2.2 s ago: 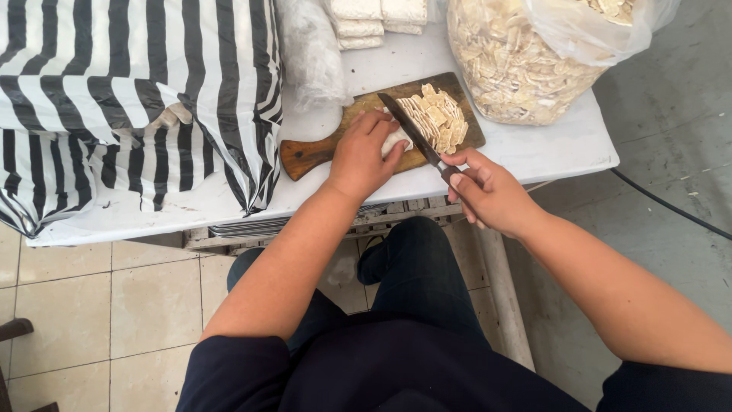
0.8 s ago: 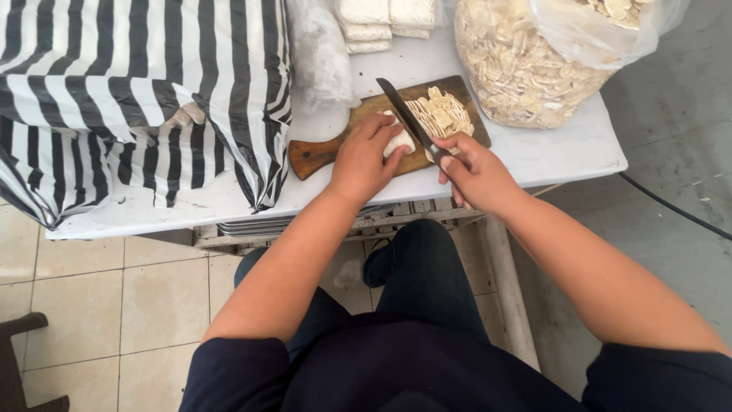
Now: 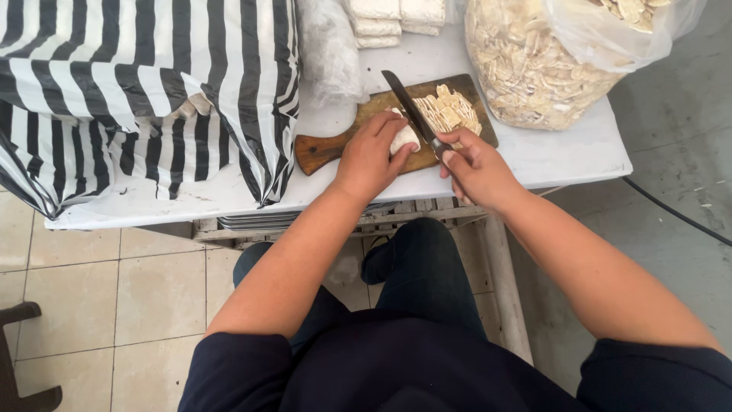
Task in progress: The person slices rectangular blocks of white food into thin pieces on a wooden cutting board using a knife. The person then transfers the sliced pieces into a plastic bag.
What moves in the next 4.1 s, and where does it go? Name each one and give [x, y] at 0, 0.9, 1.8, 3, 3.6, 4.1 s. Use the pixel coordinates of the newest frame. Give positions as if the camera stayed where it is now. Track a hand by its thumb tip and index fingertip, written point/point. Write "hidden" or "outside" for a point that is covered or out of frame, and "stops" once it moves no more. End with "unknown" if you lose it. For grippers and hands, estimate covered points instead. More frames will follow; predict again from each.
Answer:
knife with wooden handle: [426, 129] [423, 130] [422, 130] [425, 150] [423, 136] [418, 148]
right hand: [446, 157]/[436, 140] [444, 156]/[433, 139] [442, 156]/[432, 139] [451, 182]/[440, 164] [448, 167]/[437, 150] [440, 180]/[429, 163]

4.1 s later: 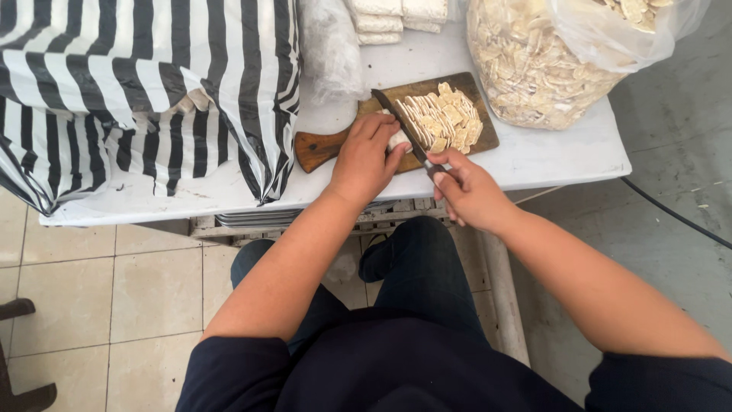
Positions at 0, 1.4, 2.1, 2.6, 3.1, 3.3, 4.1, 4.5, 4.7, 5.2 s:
knife with wooden handle: [416, 147] [417, 144] [412, 133] [417, 153] [413, 138] [416, 152] [413, 148] [405, 152] [402, 141] [414, 154]
left hand: [404, 147]/[397, 126] [395, 146]/[391, 128] [397, 149]/[389, 126] [397, 148]/[389, 129] [393, 148]/[387, 126] [393, 147]/[385, 127] [394, 148]/[385, 130] stops
right hand: [438, 179]/[428, 161] [442, 175]/[430, 157] [435, 162]/[424, 144] [439, 186]/[428, 166] [436, 168]/[426, 150] [439, 183]/[428, 163] [439, 181]/[427, 162] [426, 183]/[416, 164] [423, 165]/[412, 147] [437, 183]/[425, 163]

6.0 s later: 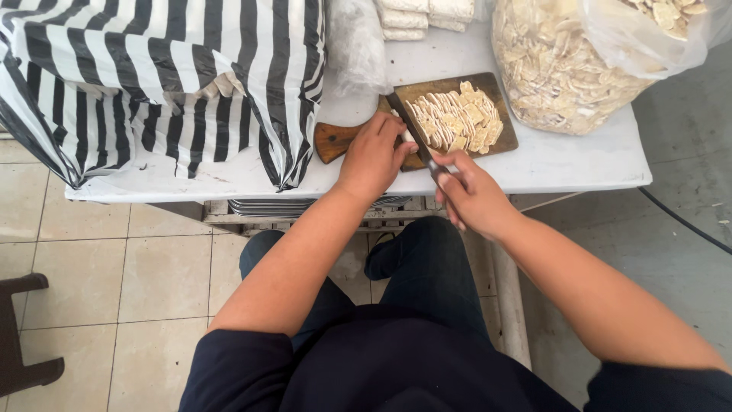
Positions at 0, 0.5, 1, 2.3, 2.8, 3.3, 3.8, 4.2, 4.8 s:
knife with wooden handle: [424, 150] [427, 133] [427, 143] [410, 123] [407, 119] [431, 166] [465, 151] [454, 103] [450, 92]
left hand: [414, 146]/[402, 129] [401, 134]/[397, 118] [401, 119]/[394, 105] [393, 113]/[391, 107] [393, 116]/[390, 108] [393, 116]/[393, 106] [395, 111]/[398, 96] [396, 110]/[396, 100] [408, 106]/[412, 87]
right hand: [441, 179]/[431, 160] [447, 162]/[439, 146] [447, 176]/[437, 158] [423, 150]/[418, 134] [417, 143]/[412, 126] [448, 197]/[441, 179] [480, 196]/[478, 176] [440, 161]/[467, 133] [436, 143]/[462, 117]

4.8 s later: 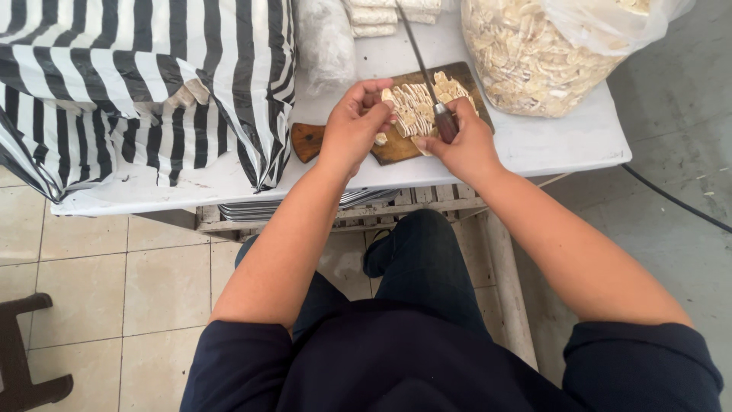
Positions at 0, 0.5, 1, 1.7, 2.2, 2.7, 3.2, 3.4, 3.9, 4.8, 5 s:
knife with wooden handle: [430, 89] [438, 70] [439, 76] [424, 87] [419, 89] [425, 88] [418, 87] [421, 85] [437, 100] [474, 84] [478, 87]
left hand: [390, 104]/[393, 86] [400, 101]/[405, 86] [400, 87]/[405, 77] [401, 86]/[405, 87] [402, 89]/[404, 89] [404, 90]/[411, 91] [405, 95]/[407, 98] [411, 93]/[412, 95] [416, 93]/[416, 88] [430, 143]/[429, 87] [424, 140]/[416, 89]
right hand: [420, 140]/[444, 113] [410, 123]/[423, 105] [414, 122]/[418, 85] [440, 108]/[417, 91] [433, 112]/[417, 91] [440, 110]/[423, 89] [433, 112]/[418, 91] [434, 109]/[423, 88] [452, 108]/[444, 81] [454, 135]/[472, 98] [460, 133]/[480, 96]

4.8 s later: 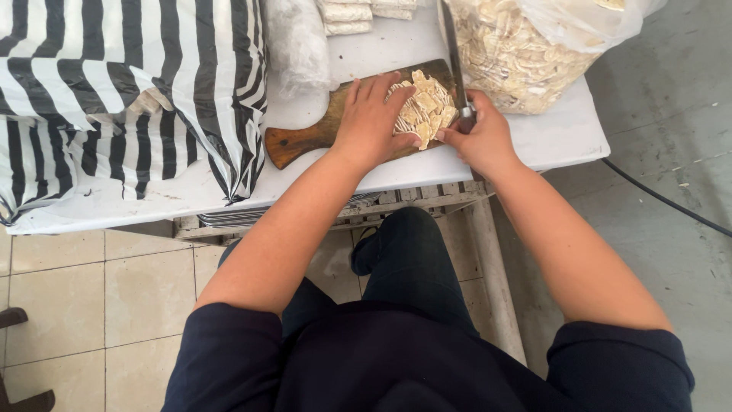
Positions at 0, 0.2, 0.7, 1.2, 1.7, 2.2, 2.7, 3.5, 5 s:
knife with wooden handle: [459, 82] [462, 85] [403, 154] [400, 154] [412, 166] [412, 167] [397, 155] [420, 181] [412, 174]
left hand: [416, 144]/[413, 87] [409, 142]/[399, 89] [366, 147]/[357, 120] [370, 138]/[363, 124] [370, 134]/[365, 124] [369, 135]/[366, 124] [369, 133]/[366, 125] [368, 131]/[365, 126] [367, 130]/[360, 130]
right hand: [439, 134]/[457, 96] [446, 133]/[465, 94] [419, 196]/[410, 158] [417, 176]/[405, 151] [429, 189]/[409, 153] [427, 190]/[408, 153] [410, 173]/[392, 141] [439, 203]/[419, 172] [431, 196]/[411, 166]

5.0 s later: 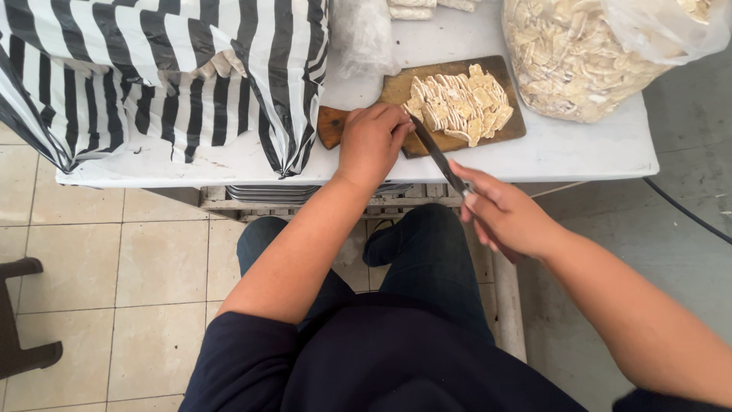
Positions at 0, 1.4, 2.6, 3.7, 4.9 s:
knife with wooden handle: [452, 177] [463, 176] [444, 167] [502, 160] [565, 180]
left hand: [411, 127]/[404, 125] [410, 132]/[409, 126] [408, 130]/[409, 127] [404, 124]/[402, 108] [381, 154]/[388, 101]
right hand: [469, 202]/[451, 169] [476, 196]/[463, 158] [455, 182]/[440, 148] [512, 179]/[506, 143] [577, 202]/[573, 181]

